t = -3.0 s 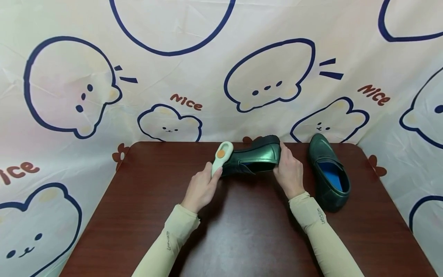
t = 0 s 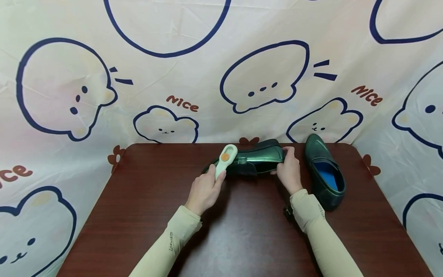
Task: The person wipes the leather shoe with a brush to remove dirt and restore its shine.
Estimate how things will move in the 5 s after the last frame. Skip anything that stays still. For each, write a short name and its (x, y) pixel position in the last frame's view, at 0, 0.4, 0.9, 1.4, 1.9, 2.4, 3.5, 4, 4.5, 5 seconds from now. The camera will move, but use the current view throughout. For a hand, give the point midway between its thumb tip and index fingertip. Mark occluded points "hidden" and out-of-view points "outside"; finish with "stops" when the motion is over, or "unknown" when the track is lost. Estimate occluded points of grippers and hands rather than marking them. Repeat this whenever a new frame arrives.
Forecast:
pale green shoe brush: (224, 161) (226, 156) (229, 156) (209, 166) (235, 157) (214, 164) (232, 150) (209, 163) (209, 161) (214, 160)
dark green leather loafer: (249, 160) (258, 155) (256, 154) stops
left hand: (215, 175) (219, 171) (224, 170) (204, 180) (226, 171) (208, 176) (224, 162) (202, 175) (202, 176) (208, 173)

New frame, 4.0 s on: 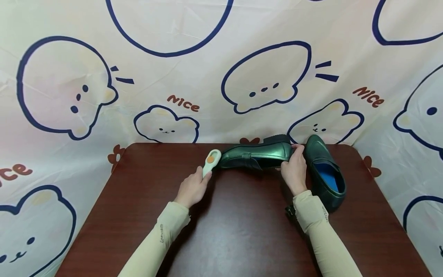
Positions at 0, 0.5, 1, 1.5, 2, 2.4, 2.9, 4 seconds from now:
pale green shoe brush: (209, 163) (210, 161) (215, 160) (200, 165) (199, 162) (199, 162) (193, 161) (165, 165)
dark green leather loafer: (255, 154) (254, 154) (255, 154) (253, 156) (256, 156) (256, 160) (256, 170) (250, 179)
left hand: (203, 175) (202, 176) (208, 173) (193, 178) (193, 176) (192, 176) (186, 175) (159, 179)
right hand: (285, 154) (286, 154) (287, 154) (287, 154) (287, 154) (290, 154) (291, 170) (262, 174)

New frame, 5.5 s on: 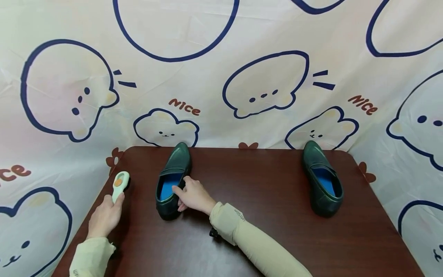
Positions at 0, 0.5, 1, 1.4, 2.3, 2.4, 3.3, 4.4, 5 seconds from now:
pale green shoe brush: (118, 185) (144, 167) (188, 164) (223, 179) (217, 179) (218, 179) (217, 180) (220, 180) (210, 177)
dark green leather loafer: (322, 178) (322, 178) (322, 178) (321, 177) (312, 177) (305, 179) (296, 182) (285, 176) (263, 178)
left hand: (113, 198) (138, 182) (179, 181) (211, 193) (207, 194) (207, 194) (207, 194) (209, 195) (202, 192)
right hand: (172, 185) (212, 166) (295, 148) (327, 167) (322, 173) (312, 172) (319, 180) (312, 175) (282, 165)

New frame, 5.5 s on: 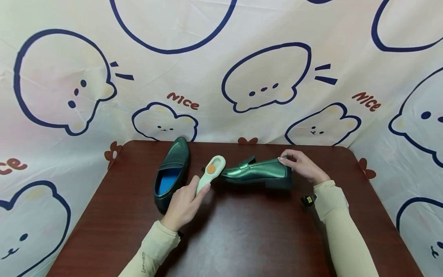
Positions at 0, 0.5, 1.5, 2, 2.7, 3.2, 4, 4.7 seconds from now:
pale green shoe brush: (209, 173) (217, 174) (258, 180) (233, 177) (261, 181) (256, 183) (254, 175) (236, 179)
dark green leather loafer: (255, 173) (251, 171) (240, 173) (246, 174) (240, 174) (240, 175) (239, 175) (248, 182)
left hand: (200, 190) (209, 190) (246, 195) (223, 193) (248, 196) (243, 198) (241, 189) (226, 193)
right hand: (276, 161) (273, 158) (261, 156) (264, 156) (260, 156) (264, 158) (255, 159) (267, 156)

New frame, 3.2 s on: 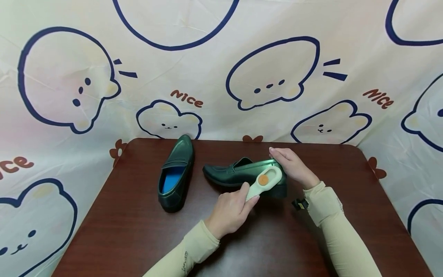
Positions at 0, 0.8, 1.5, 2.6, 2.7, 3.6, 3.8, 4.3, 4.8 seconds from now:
pale green shoe brush: (261, 183) (259, 175) (241, 178) (239, 178) (234, 177) (245, 180) (234, 180) (256, 177) (239, 177)
dark green leather loafer: (244, 175) (243, 174) (252, 181) (253, 180) (253, 177) (254, 178) (253, 175) (248, 175) (256, 173)
left hand: (248, 198) (245, 189) (230, 192) (228, 192) (223, 192) (233, 192) (222, 194) (241, 190) (228, 191)
right hand: (269, 158) (260, 158) (273, 155) (274, 152) (273, 152) (274, 152) stops

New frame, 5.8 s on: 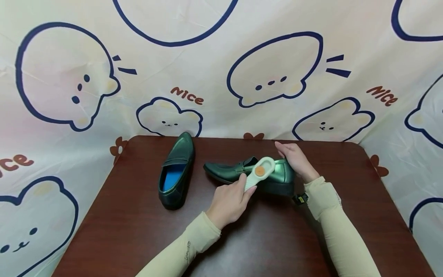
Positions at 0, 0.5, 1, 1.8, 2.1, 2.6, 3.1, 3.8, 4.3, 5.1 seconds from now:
pale green shoe brush: (258, 174) (243, 179) (260, 179) (262, 178) (258, 174) (236, 173) (256, 169) (219, 168) (246, 180) (212, 167)
dark green leather loafer: (249, 174) (255, 174) (252, 170) (251, 170) (251, 170) (256, 170) (251, 170) (256, 169) stops
left hand: (245, 188) (232, 193) (245, 189) (246, 190) (245, 185) (225, 186) (242, 184) (210, 183) (230, 191) (204, 183)

